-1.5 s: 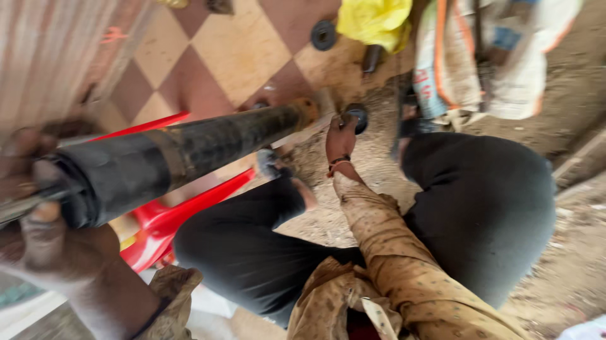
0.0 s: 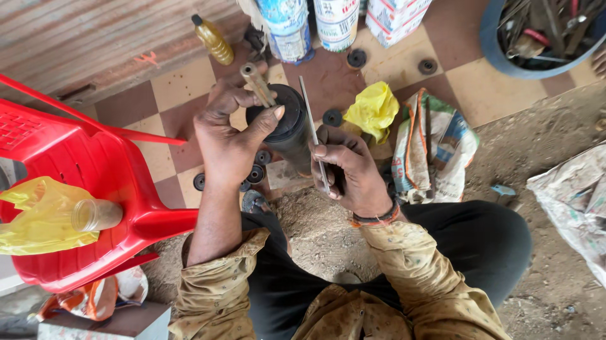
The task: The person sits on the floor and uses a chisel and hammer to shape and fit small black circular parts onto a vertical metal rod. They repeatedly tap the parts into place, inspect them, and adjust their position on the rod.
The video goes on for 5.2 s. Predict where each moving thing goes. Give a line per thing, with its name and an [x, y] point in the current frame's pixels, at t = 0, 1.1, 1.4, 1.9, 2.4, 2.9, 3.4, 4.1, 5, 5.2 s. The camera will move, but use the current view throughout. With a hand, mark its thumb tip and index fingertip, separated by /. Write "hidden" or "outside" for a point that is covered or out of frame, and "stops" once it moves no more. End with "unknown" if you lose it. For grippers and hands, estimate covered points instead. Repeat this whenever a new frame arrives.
black cylinder with metal shaft: [287, 127] [288, 122] [281, 124] [281, 128] [281, 128] [280, 129] [279, 130] [288, 126] [306, 120] [301, 121]
thin flat metal file: [314, 134] [313, 134] [315, 129] [311, 130] [310, 130] [304, 129] [303, 135] hidden [310, 138] [305, 140]
left hand: [281, 113]/[266, 101] [307, 142]/[264, 74] [302, 142]/[254, 70] [278, 105]/[264, 88] [278, 104]/[264, 92] [279, 103]/[266, 90] [280, 103]/[267, 90] [260, 106]/[246, 90] [267, 112]/[261, 95] [262, 111]/[254, 96]
right hand: [321, 148]/[323, 156] [319, 143]/[324, 153] [323, 143]/[326, 151] [319, 139]/[323, 152] [316, 141]/[323, 153] [306, 141]/[302, 148] [308, 146]/[301, 153] [330, 131]/[336, 153] [316, 140]/[308, 155] [310, 142]/[301, 155]

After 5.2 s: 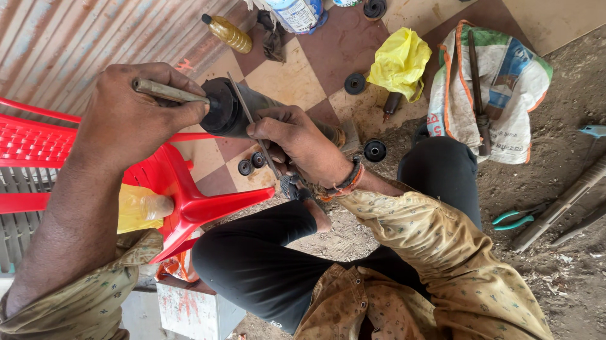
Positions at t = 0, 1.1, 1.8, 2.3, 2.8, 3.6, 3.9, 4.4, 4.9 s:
black cylinder with metal shaft: [237, 110] [235, 115] [220, 119] [235, 115] [236, 117] [238, 117] stops
thin flat metal file: [253, 126] [314, 79] [301, 99] [281, 116] [262, 126] [265, 129] [262, 130] [249, 132] [249, 144]
left hand: [202, 108]/[194, 95] [204, 111]/[192, 96] [153, 134]/[136, 117] [224, 101]/[209, 85] [205, 113]/[197, 98] [202, 114]/[197, 98] [203, 113]/[199, 100] stops
right hand: [257, 127]/[253, 141] [319, 82]/[320, 102] [306, 103]/[313, 114] [284, 122]/[292, 134] [266, 132]/[268, 147] [267, 132]/[265, 146] [264, 134]/[262, 148] [253, 136]/[244, 147] [248, 135]/[251, 151]

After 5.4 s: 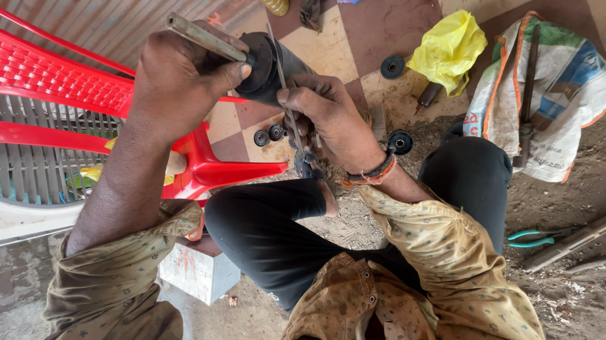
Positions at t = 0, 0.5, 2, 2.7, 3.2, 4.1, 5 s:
thin flat metal file: [284, 89] [305, 74] [305, 84] [303, 81] [315, 82] [270, 113] [267, 110]
left hand: [244, 72]/[239, 52] [245, 74]/[242, 53] [245, 72]/[240, 51] [241, 65]/[232, 50] [243, 60]/[230, 37] [272, 27]/outside [268, 32]/outside
right hand: [286, 94]/[291, 115] [306, 76]/[312, 97] [306, 89]/[312, 108] [306, 85]/[311, 106] [314, 94]/[316, 106] [268, 110]/[274, 118] [265, 104]/[271, 113]

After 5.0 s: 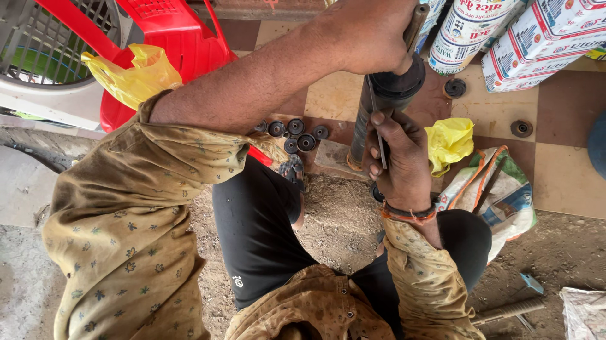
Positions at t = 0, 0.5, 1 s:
thin flat metal file: [377, 121] [370, 142] [452, 113]
right hand: [381, 116]/[377, 124] [367, 131]/[364, 136] [456, 119]/[452, 133]

